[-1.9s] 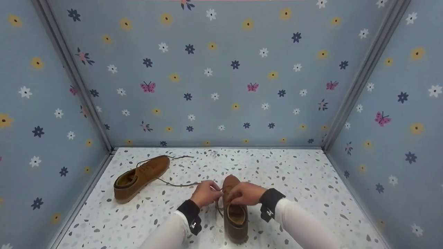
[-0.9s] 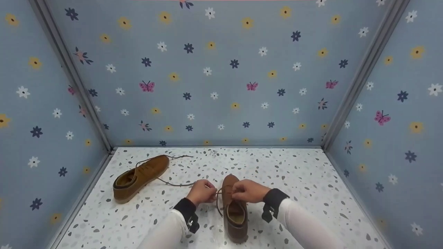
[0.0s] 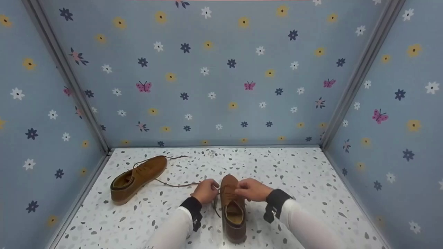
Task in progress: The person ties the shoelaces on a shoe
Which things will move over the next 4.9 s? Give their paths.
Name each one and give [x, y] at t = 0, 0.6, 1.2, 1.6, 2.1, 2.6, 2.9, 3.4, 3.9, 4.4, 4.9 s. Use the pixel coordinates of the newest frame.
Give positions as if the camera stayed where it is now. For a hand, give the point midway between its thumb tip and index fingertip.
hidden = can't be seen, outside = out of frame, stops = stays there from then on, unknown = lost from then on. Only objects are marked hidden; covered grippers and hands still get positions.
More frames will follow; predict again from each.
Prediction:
left hand: [213, 186] [211, 183] [208, 182] [210, 184] [220, 196] [221, 196] [220, 185] [224, 187] [227, 188] [225, 188] [227, 192]
right hand: [232, 190] [232, 183] [233, 181] [234, 180] stops

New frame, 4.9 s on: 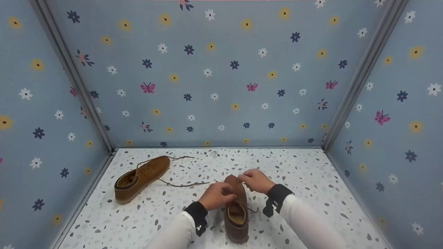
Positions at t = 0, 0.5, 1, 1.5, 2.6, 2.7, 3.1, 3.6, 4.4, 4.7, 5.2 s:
right hand: [236, 177] [239, 177] [238, 190] [233, 199] [238, 195] [237, 195] [231, 192] [230, 193] [233, 192] stops

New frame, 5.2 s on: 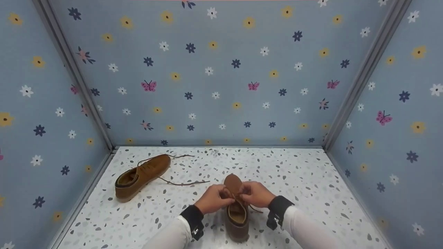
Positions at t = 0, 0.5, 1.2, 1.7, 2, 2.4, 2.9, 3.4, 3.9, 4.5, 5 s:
left hand: [229, 196] [220, 194] [228, 189] [230, 191] [230, 191] [231, 193] [232, 193] [231, 193] [229, 190] [225, 187] [224, 186]
right hand: [236, 193] [235, 193] [234, 193] [234, 193] [234, 193] [238, 193] [238, 198] [239, 204] [242, 199] [244, 190] [243, 183]

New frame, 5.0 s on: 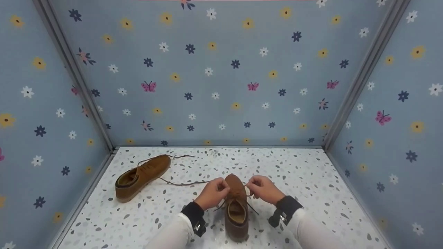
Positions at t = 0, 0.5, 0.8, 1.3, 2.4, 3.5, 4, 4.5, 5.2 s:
left hand: [224, 186] [226, 187] [225, 187] [222, 187] [215, 189] [207, 192] [204, 193] [205, 195] [209, 190]
right hand: [243, 183] [243, 183] [244, 183] [248, 186] [253, 189] [260, 189] [261, 190] [260, 190] [255, 191]

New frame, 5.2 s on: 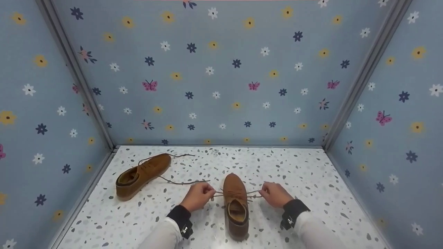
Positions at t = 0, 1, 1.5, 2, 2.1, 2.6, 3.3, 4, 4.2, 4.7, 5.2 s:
brown lace-up shoe: [235, 206] [236, 206] [235, 204] [236, 205] [235, 205] [235, 205] [237, 197] [257, 171] [262, 168] stops
brown lace-up shoe: [143, 176] [143, 176] [143, 176] [143, 176] [143, 176] [143, 176] [144, 175] [148, 175] [151, 174] [160, 172] [166, 170]
left hand: [210, 189] [203, 181] [202, 183] [175, 178] [167, 176] [138, 177] [127, 184] [132, 185] [135, 183] [144, 182] [151, 179]
right hand: [256, 190] [247, 192] [234, 214] [237, 225] [237, 226] [238, 226] [246, 213] [259, 184] [263, 181] [266, 177] [265, 176]

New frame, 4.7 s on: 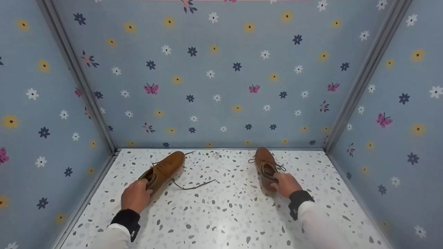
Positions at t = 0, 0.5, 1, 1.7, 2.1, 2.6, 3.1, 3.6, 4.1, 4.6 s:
brown lace-up shoe: [161, 175] [167, 173] [178, 169] [194, 166] [203, 166] [210, 166] [207, 165] [200, 167] [201, 175] [208, 183]
left hand: [146, 185] [152, 182] [163, 179] [179, 178] [186, 179] [192, 180] [189, 177] [184, 180] [186, 185] [195, 193]
right hand: [267, 180] [266, 179] [258, 167] [224, 180] [215, 184] [210, 189] [219, 198] [227, 197] [233, 192] [239, 182]

